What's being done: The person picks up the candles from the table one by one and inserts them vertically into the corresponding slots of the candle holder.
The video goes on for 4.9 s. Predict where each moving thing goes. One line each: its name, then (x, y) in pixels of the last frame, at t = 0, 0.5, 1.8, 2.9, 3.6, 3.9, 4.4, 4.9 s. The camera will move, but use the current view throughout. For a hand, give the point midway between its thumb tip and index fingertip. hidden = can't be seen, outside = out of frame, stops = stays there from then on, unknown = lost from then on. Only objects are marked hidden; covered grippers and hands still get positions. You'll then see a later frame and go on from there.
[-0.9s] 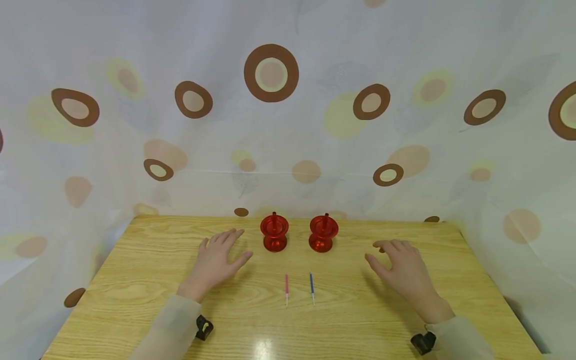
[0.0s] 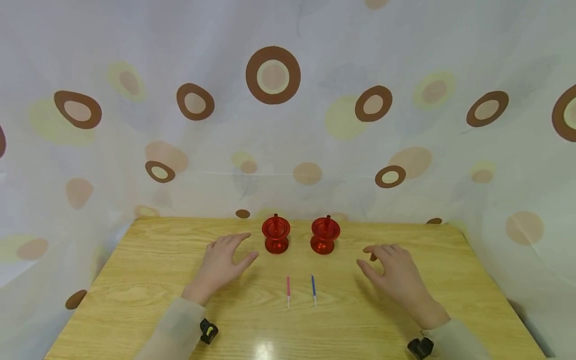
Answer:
left hand: (262, 241) (269, 242) (274, 236) (277, 231) (282, 228) stops
right hand: (364, 255) (355, 258) (325, 270) (311, 274) (306, 275) (303, 277) (300, 279) (298, 279)

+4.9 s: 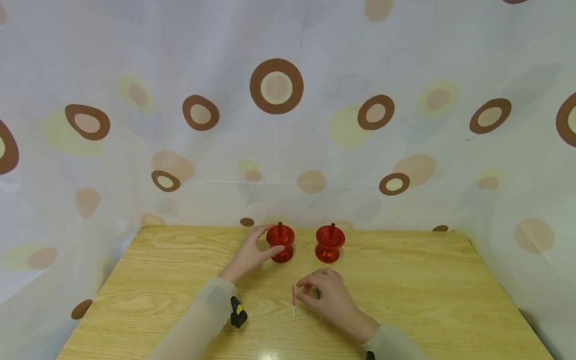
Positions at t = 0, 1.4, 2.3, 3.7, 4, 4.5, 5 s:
pink candle: (293, 299) (293, 299) (292, 300) (293, 286) (295, 278) (294, 265) (294, 253)
right hand: (303, 287) (301, 289) (299, 297) (303, 287) (303, 278) (301, 266) (301, 252)

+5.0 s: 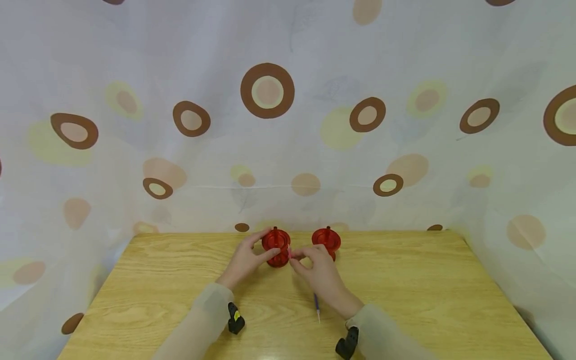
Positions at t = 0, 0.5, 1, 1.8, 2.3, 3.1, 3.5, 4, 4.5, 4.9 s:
pink candle: (290, 257) (287, 241) (284, 229) (279, 218) (276, 215) (274, 214) (274, 215) (275, 218) stops
right hand: (296, 256) (293, 237) (288, 227) (285, 216) (283, 213) (280, 213) (279, 214) stops

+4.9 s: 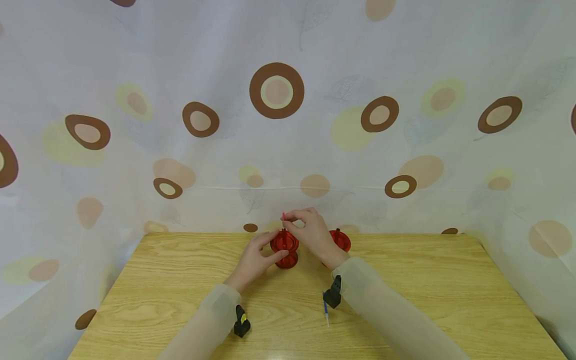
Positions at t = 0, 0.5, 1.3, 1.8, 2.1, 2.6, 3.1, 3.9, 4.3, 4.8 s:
left hand: (290, 238) (290, 237) (290, 238) (290, 237) (290, 238) (288, 237) (285, 238) (281, 244) (286, 251) (296, 264)
right hand: (289, 220) (289, 221) (289, 222) (289, 224) (290, 223) (296, 223) (307, 228) (319, 238) (328, 245) (336, 251)

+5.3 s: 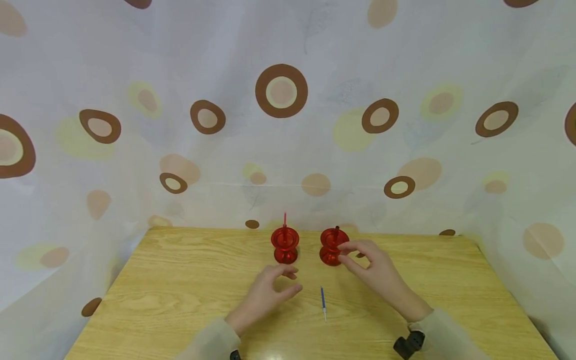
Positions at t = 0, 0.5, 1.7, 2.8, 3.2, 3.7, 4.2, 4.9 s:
left hand: (306, 274) (316, 284) (328, 296) (330, 297) (330, 299) (331, 300) (330, 300) (324, 300)
right hand: (343, 251) (351, 253) (356, 243) (343, 235) stops

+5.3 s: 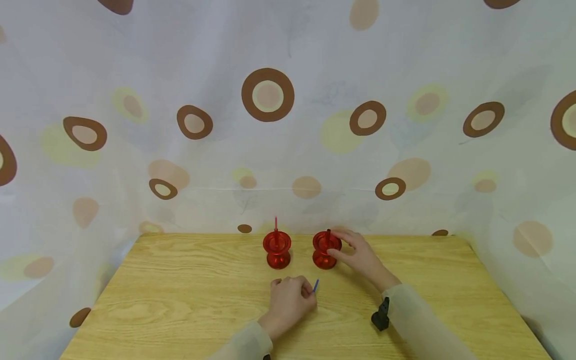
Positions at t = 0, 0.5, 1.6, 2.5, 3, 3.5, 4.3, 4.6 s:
blue candle: (314, 289) (316, 281) (317, 257) (321, 244) (323, 238) (325, 233) (327, 225) (328, 224)
left hand: (318, 292) (322, 279) (322, 255) (328, 242) (329, 236) (332, 231) (335, 224) (335, 222)

